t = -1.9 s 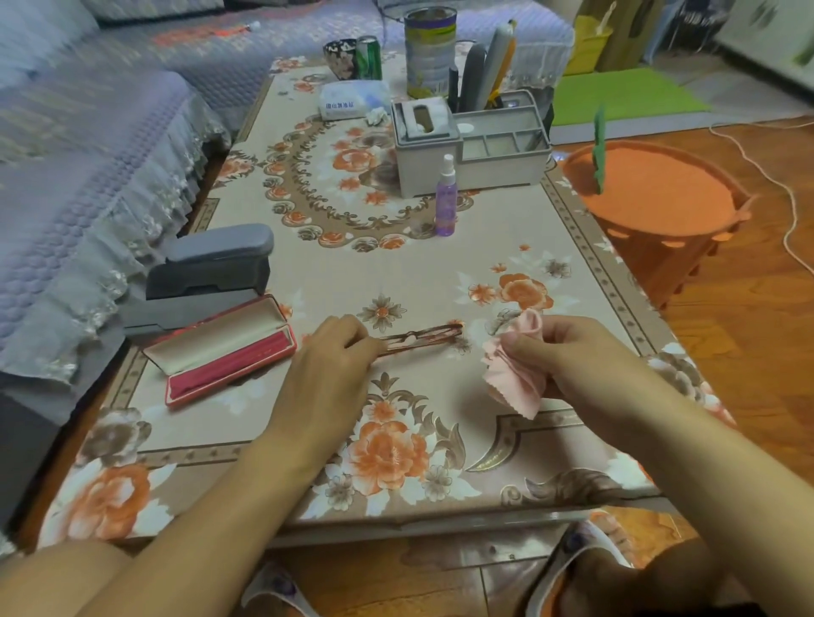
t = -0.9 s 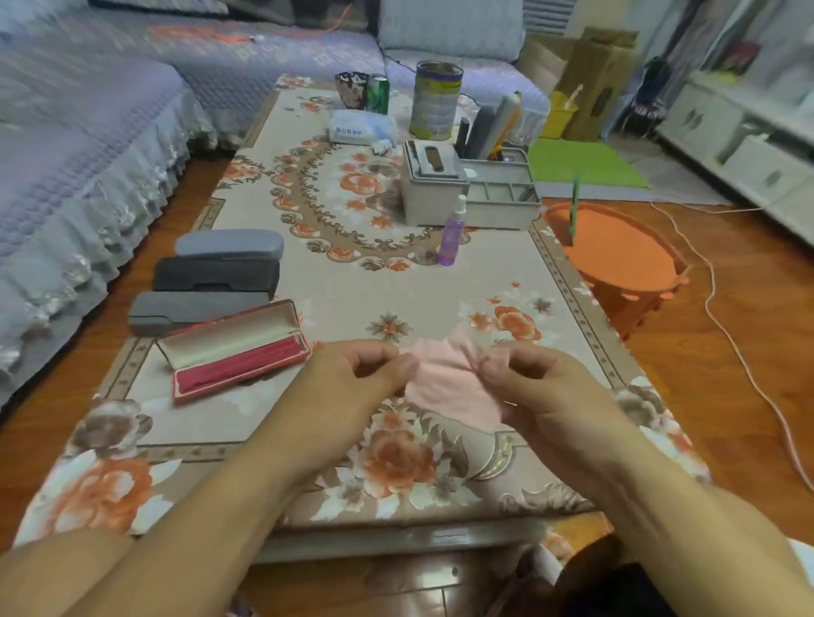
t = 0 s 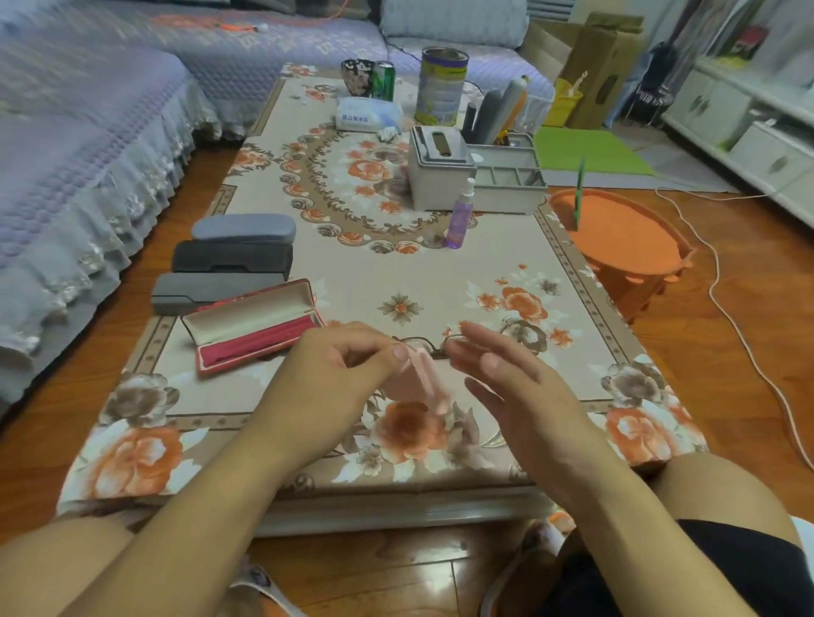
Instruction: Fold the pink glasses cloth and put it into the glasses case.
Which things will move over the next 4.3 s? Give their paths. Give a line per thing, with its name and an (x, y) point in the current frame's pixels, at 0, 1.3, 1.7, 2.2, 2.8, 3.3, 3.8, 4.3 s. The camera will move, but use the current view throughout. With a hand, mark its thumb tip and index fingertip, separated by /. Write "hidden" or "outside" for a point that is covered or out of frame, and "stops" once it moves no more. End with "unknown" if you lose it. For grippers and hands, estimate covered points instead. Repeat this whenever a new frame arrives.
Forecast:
pink glasses cloth: (421, 379) (424, 387) (426, 374) (426, 367) (415, 422) (424, 392) (421, 402) (426, 394)
left hand: (401, 346)/(419, 358) (384, 368)/(371, 314) (379, 344)/(383, 327) (374, 341)/(379, 332) (373, 369)/(398, 386) (385, 364)/(380, 364) (380, 355)/(383, 371) (374, 382)/(374, 368)
right hand: (473, 365)/(460, 328) (494, 344)/(492, 323) (490, 359)/(489, 320) (498, 345)/(487, 314) (464, 395)/(439, 391) (482, 400)/(473, 372) (480, 372)/(453, 383) (475, 385)/(486, 386)

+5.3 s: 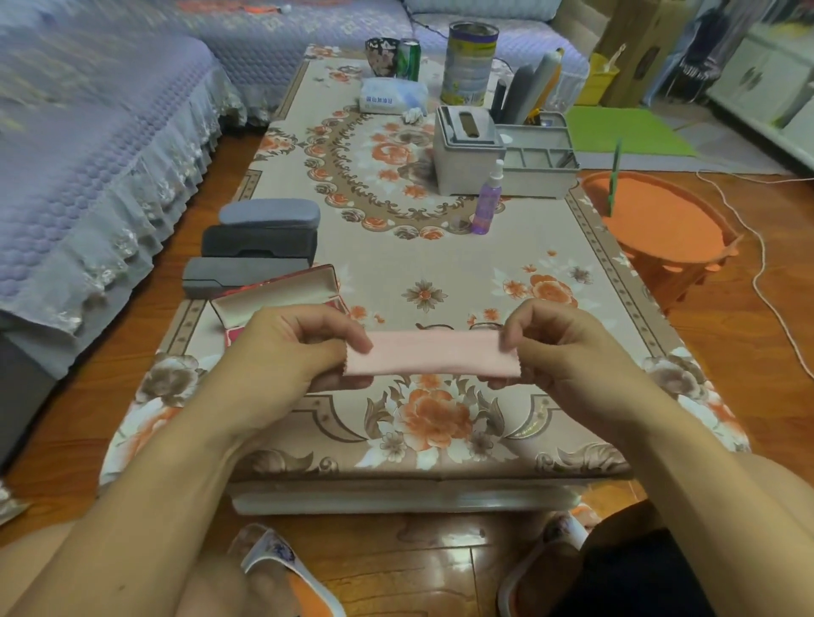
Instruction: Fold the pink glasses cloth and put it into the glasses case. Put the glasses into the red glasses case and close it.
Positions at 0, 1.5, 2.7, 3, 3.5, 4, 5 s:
brown-framed glasses: hidden hidden (474, 320) (414, 265) (311, 251) (293, 290) (276, 329)
pink glasses cloth: (432, 352) (272, 313) stops
red glasses case: (277, 299) (272, 298) (276, 307) (276, 307) (276, 307) (276, 307) (246, 314)
left hand: (342, 354)/(369, 358) (280, 320)/(291, 315) (427, 335)/(429, 343) (378, 312)/(374, 322) (281, 305)/(273, 318) (203, 348)/(205, 344) (256, 355)/(216, 279)
right hand: (512, 354)/(507, 354) (414, 310)/(407, 302) (471, 334)/(462, 332) (412, 275)/(410, 268) (301, 248)/(319, 251) (294, 278)/(283, 275) (300, 312)/(294, 314)

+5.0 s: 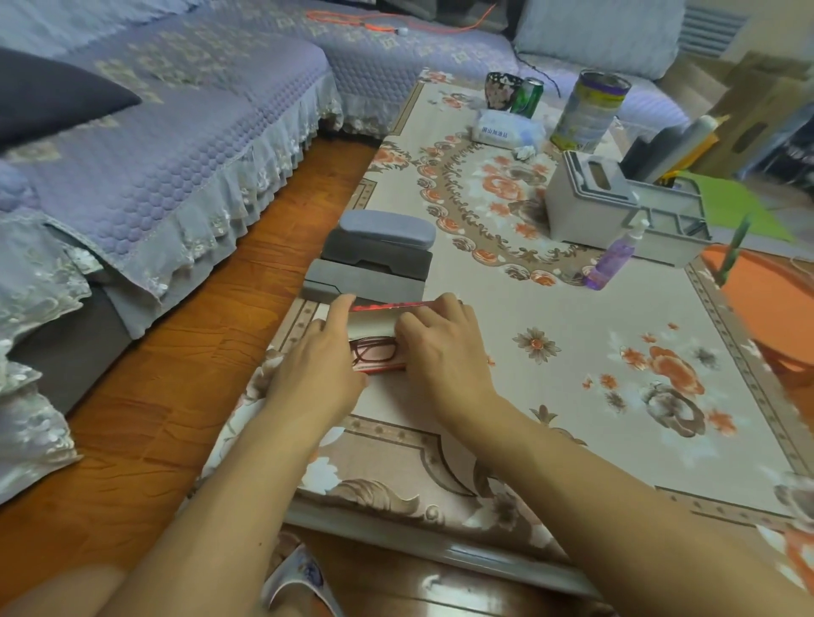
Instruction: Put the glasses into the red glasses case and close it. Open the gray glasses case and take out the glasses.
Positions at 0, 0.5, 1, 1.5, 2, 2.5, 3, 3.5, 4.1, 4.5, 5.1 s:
brown-framed glasses: (388, 350) (442, 368) hidden hidden hidden hidden hidden hidden hidden hidden hidden
pink glasses cloth: (379, 363) (444, 378) hidden hidden hidden hidden hidden hidden hidden hidden hidden
red glasses case: (385, 336) (444, 359) (495, 401) (498, 403) (502, 260) (406, 200) (387, 210) stops
rounded blue-gray glasses case: (387, 228) (387, 228) (387, 228) (387, 228) (387, 228) (387, 228) (387, 228) (379, 209) (591, 397) (644, 421) (579, 376)
left hand: (367, 373)/(347, 289) (411, 385)/(407, 311) (453, 422)/(454, 388) (471, 411)/(487, 364) (361, 284)/(329, 255) (367, 267)/(334, 247) (369, 270)/(334, 248) (368, 271)/(334, 246) (611, 403)/(597, 386) (662, 430)/(648, 403) (598, 411)/(578, 375)
right hand: (419, 339)/(416, 341) (507, 344)/(495, 325) (576, 379)/(546, 383) (528, 431)/(519, 366) (513, 294)/(521, 251) (422, 212)/(423, 189) (410, 201)/(411, 186) (385, 222)/(384, 198) (628, 408)/(602, 374) (690, 421)/(637, 396) (702, 351)/(696, 365)

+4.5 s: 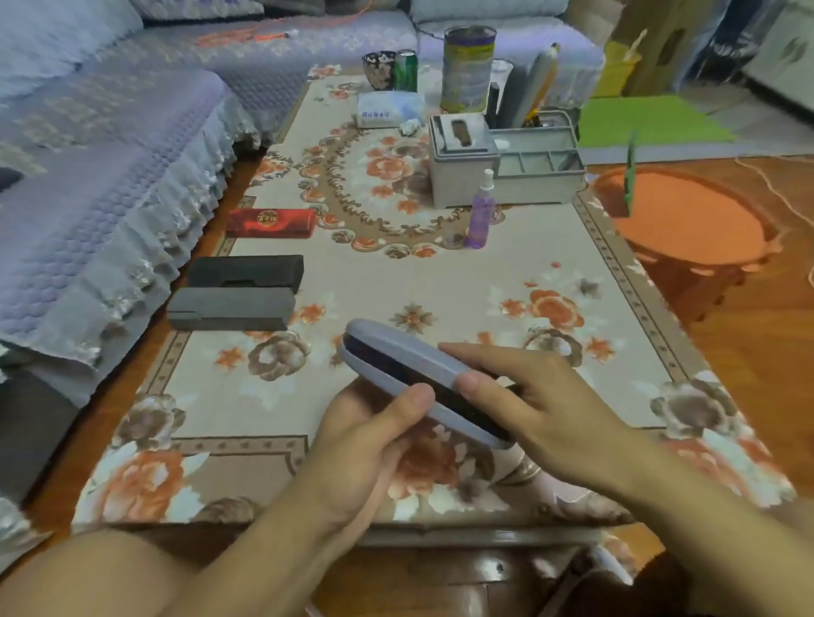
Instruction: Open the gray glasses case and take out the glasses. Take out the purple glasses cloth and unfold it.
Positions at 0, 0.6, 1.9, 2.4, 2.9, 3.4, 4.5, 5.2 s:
rounded blue-gray glasses case: (422, 382) (389, 349) (293, 324) (289, 329) (289, 329) (289, 329) (286, 316) (279, 329)
thin metal-framed glasses: hidden (392, 357) (448, 297) (441, 307) (465, 283) (619, 403) (631, 404) (631, 404)
purple glasses cloth: hidden (381, 372) (297, 344) (294, 348) (294, 348) (294, 348) (266, 366) (265, 319)
left hand: (429, 388)/(439, 361) (404, 380)/(400, 347) (312, 345)/(295, 332) (321, 349)/(353, 352) (382, 317)/(403, 311) (530, 352)/(542, 365) (233, 345)/(242, 342) (218, 326)/(235, 334)
right hand: (458, 371)/(426, 358) (509, 293)/(508, 308) (508, 327)/(497, 328) (501, 331)/(491, 335) (535, 300)/(527, 308) (688, 335)/(667, 372) (287, 354)/(289, 359) (288, 305)/(281, 320)

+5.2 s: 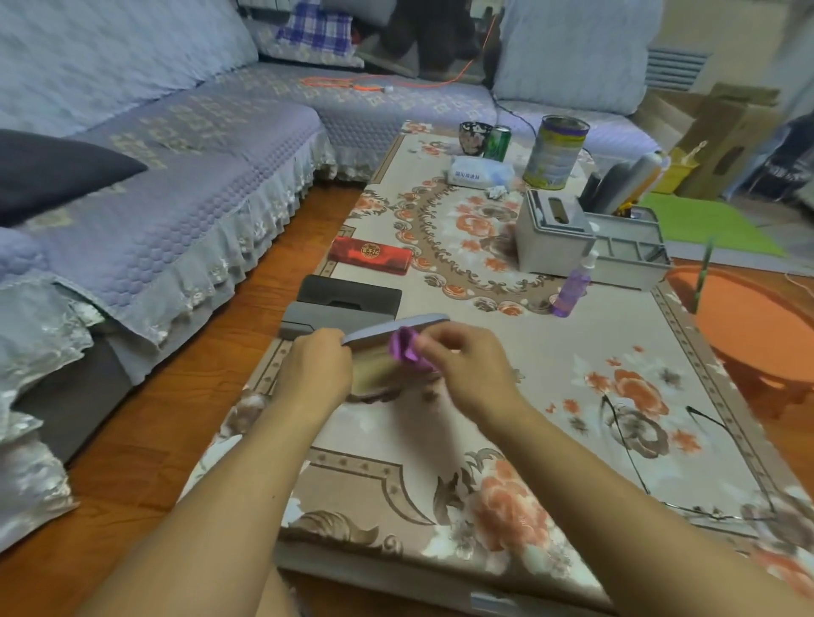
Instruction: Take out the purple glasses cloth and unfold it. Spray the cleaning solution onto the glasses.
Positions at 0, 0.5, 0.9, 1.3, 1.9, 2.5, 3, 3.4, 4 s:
thin metal-framed glasses: (712, 514) (712, 514) (712, 514) (712, 514) (712, 514) (712, 514) (712, 514) (712, 514) (659, 461)
purple glasses cloth: (408, 349) (579, 436) (579, 438) (579, 437) (498, 474) (525, 461) stops
purple spray bottle: (574, 288) (574, 288) (574, 288) (574, 288) (574, 288) (574, 288) (639, 286) outside outside
left hand: (335, 342)/(344, 352) (534, 370)/(532, 347) (560, 396)/(568, 386) (574, 411)/(584, 419) (451, 385)/(450, 400) (482, 394)/(495, 401) (508, 410)/(521, 417) (715, 465)/(711, 480) (796, 527)/(776, 513)
right hand: (419, 339)/(412, 351) (596, 414)/(584, 430) (605, 423)/(564, 426) (584, 420)/(567, 425) (540, 447)/(537, 414) (582, 338)/(598, 313) (635, 274)/(637, 271) outside outside

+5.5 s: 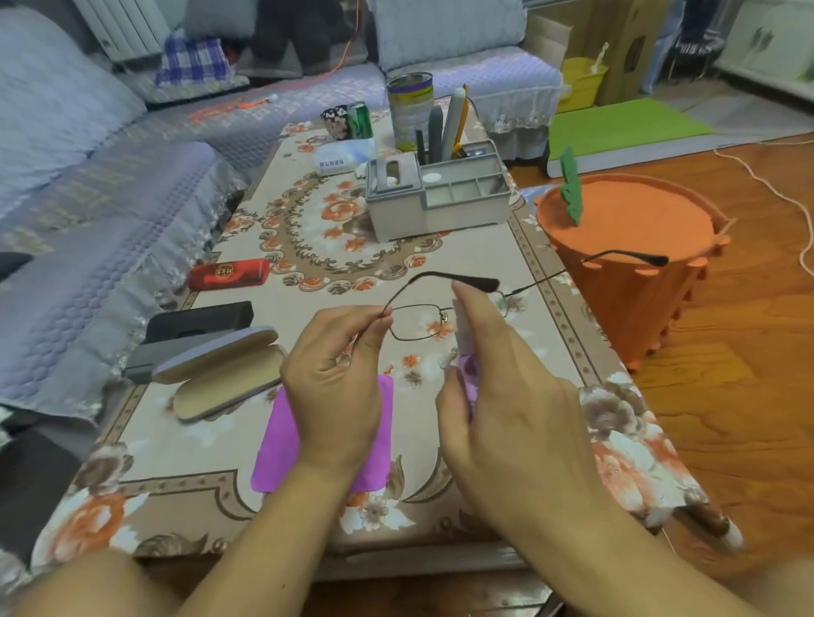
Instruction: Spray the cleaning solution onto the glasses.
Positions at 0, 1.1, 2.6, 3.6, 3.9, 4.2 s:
thin metal-framed glasses: (448, 314) (440, 301) (526, 273) (602, 257) (571, 276) (354, 288)
purple spray bottle: (468, 363) (543, 349) (537, 351) (746, 343) (714, 321) (544, 288)
left hand: (381, 318)/(384, 309) (361, 305)/(357, 290) (466, 290)/(471, 289) (541, 272)/(549, 273) (504, 282)/(511, 282) (292, 292)/(297, 288)
right hand: (447, 376)/(452, 281) (512, 352)/(520, 274) (511, 349)/(537, 265) (693, 333)/(751, 274) (655, 307)/(770, 231) (519, 270)/(535, 256)

